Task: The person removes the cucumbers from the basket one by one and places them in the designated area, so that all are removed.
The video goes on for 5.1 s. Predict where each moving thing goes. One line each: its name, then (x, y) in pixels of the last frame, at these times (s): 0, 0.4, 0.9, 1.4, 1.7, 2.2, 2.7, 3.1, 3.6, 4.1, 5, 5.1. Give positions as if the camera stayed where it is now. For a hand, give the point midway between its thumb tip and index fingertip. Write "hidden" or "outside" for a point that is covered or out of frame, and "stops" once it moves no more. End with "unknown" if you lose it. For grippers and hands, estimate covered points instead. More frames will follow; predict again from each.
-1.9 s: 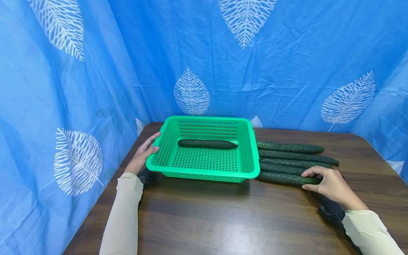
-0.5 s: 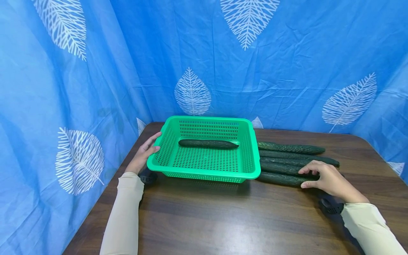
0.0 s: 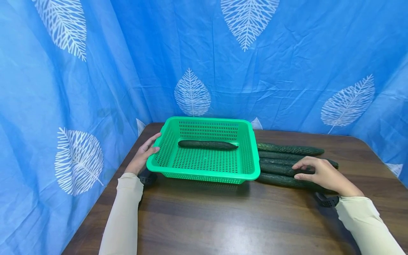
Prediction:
right hand: (296, 175) (287, 167) (276, 161) (263, 153) (256, 147) (248, 137) (238, 133) (230, 131) (221, 130) (215, 131) (213, 142) (213, 142)

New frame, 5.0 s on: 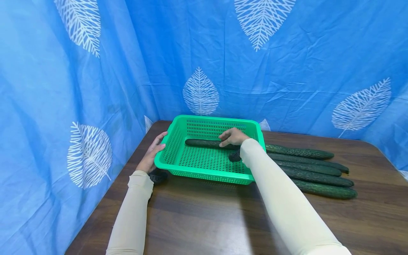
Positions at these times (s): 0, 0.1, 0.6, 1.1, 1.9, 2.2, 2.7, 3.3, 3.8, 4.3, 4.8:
dark green cucumber: (215, 144) (215, 144) (214, 145) (215, 141) (213, 136) (213, 134) (217, 132) (230, 135) (243, 141) (256, 148) (269, 155)
right hand: (221, 142) (221, 142) (222, 146) (220, 142) (221, 136) (223, 133) (231, 131) (247, 135) (259, 143) (271, 151) (284, 158)

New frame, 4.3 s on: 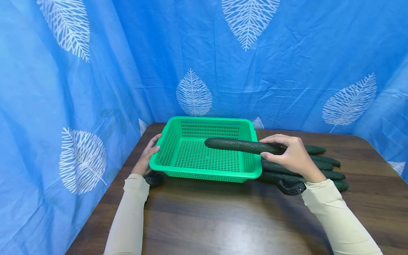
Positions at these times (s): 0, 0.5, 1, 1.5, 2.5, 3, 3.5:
dark green cucumber: (247, 147) (260, 152) (272, 159) (285, 166) (301, 176) (300, 186) (296, 190)
right hand: (263, 148) (275, 155) (287, 161) (300, 168) (319, 180) (318, 192) (314, 195)

